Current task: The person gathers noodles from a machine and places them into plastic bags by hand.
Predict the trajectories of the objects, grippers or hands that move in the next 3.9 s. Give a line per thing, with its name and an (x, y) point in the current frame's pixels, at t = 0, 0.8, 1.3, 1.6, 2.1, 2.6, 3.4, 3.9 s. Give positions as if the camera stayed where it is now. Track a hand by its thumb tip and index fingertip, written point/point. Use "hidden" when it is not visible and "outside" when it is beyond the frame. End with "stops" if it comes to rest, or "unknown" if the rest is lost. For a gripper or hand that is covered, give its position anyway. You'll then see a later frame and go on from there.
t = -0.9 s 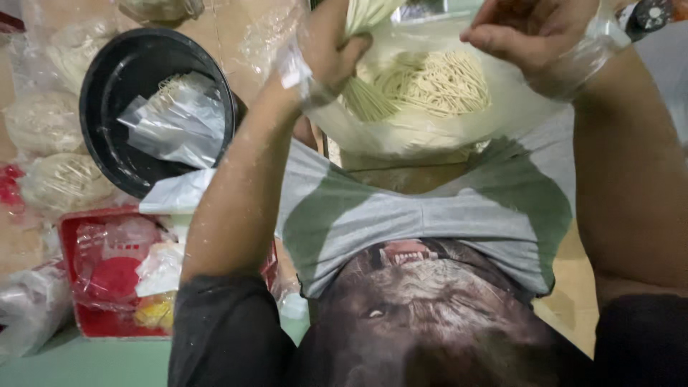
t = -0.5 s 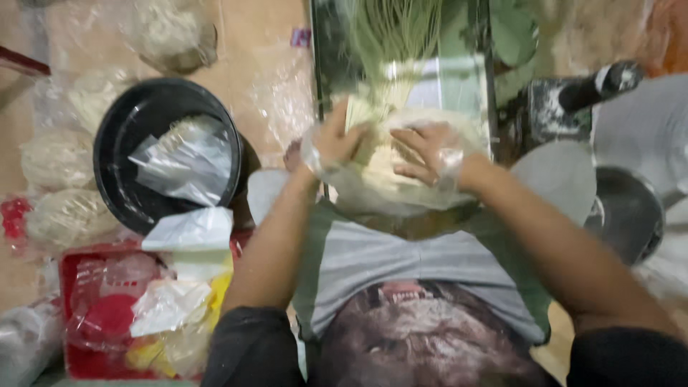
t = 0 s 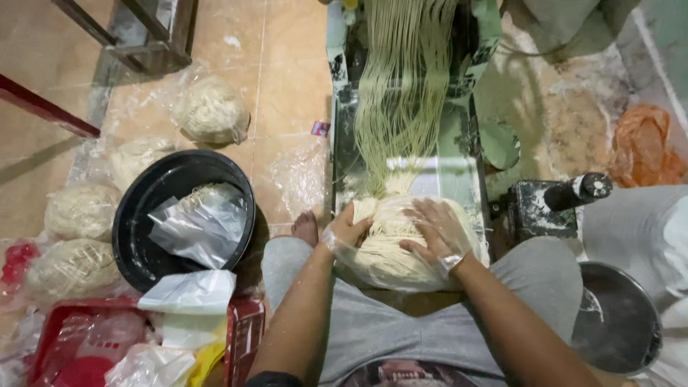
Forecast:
clear plastic bag of noodles: (403, 245) (402, 247) (401, 248) (403, 247) (406, 248) (425, 250) (404, 248) (416, 246)
bunch of long noodle strands: (371, 202) (372, 201) (369, 201) (370, 201) (372, 205) (382, 187) (413, 205) (384, 202)
left hand: (369, 222)/(363, 220) (370, 220)/(361, 217) (368, 223)/(359, 222) (366, 222)/(360, 220) (371, 225)/(365, 225) (389, 191)/(384, 202) (358, 211)/(368, 197) (328, 161)/(345, 155)
right hand: (401, 249)/(404, 219) (405, 249)/(406, 220) (406, 252)/(410, 226) (405, 252)/(410, 229) (405, 255)/(409, 224) (416, 262)/(405, 218) (454, 165)/(453, 174) (432, 241)/(448, 249)

